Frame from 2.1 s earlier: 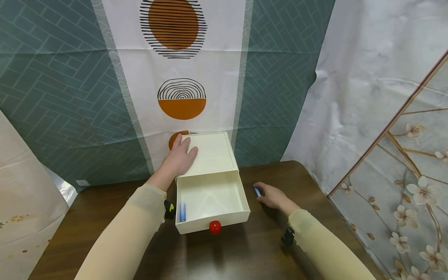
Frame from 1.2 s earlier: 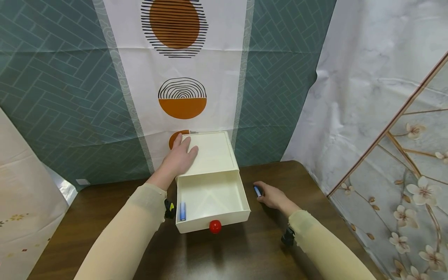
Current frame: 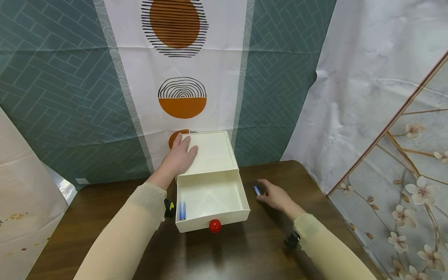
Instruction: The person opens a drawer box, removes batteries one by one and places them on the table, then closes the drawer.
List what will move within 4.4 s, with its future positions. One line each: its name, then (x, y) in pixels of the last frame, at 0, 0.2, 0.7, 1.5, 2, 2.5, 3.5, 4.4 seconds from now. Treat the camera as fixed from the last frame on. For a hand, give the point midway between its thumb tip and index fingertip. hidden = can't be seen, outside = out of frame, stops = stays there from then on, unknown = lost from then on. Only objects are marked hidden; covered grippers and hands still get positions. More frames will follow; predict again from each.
right hand: (255, 189) (257, 185) (255, 181) (246, 174) (234, 176) (218, 185) (198, 199) (187, 208)

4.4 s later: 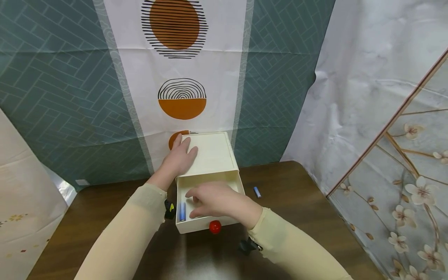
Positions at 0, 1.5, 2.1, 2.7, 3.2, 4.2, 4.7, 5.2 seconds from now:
blue battery: (183, 212) (183, 212) (183, 215) (186, 215) (188, 214) (189, 205) (189, 203) (190, 201)
right hand: (187, 209) (183, 215) (185, 218) (185, 218) (185, 220) (185, 208) (185, 206) (189, 203)

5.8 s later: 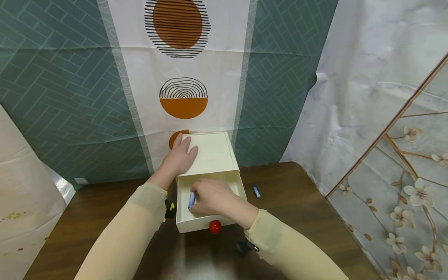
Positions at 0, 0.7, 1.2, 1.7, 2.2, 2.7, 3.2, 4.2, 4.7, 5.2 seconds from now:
blue battery: (192, 200) (195, 194) (201, 191) (210, 189) (223, 186) (239, 182) (250, 183) (267, 188) (271, 194) (271, 198)
right hand: (190, 203) (192, 198) (199, 195) (208, 193) (221, 189) (236, 186) (248, 186) (265, 189) (270, 196) (270, 199)

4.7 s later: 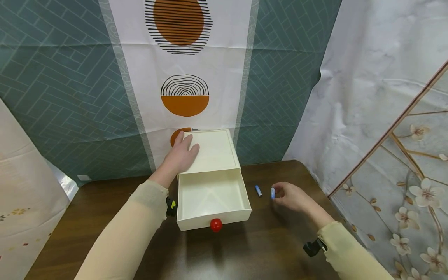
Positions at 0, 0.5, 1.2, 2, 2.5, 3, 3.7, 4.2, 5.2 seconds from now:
blue battery: (273, 193) (273, 197) (270, 198) (266, 191) stops
right hand: (272, 195) (272, 198) (269, 199) (264, 193) (261, 190) (260, 189) (260, 189) (260, 189) (253, 190)

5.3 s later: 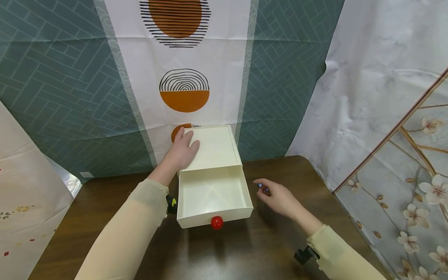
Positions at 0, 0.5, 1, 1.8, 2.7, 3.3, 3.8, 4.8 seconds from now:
right hand: (254, 188) (251, 189) (247, 192) (243, 188) (243, 187) (235, 200) (227, 217) (217, 230)

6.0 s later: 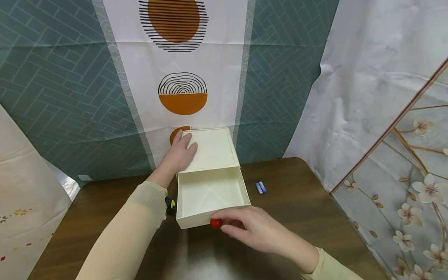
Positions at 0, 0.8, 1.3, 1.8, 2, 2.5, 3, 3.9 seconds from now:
white drawer with red knob: (213, 198) (212, 196) (213, 197) (213, 196) (211, 196) (210, 189) (208, 182) (208, 175)
right hand: (214, 225) (214, 221) (213, 222) (213, 222) (210, 221) (210, 210) (208, 199) (205, 182)

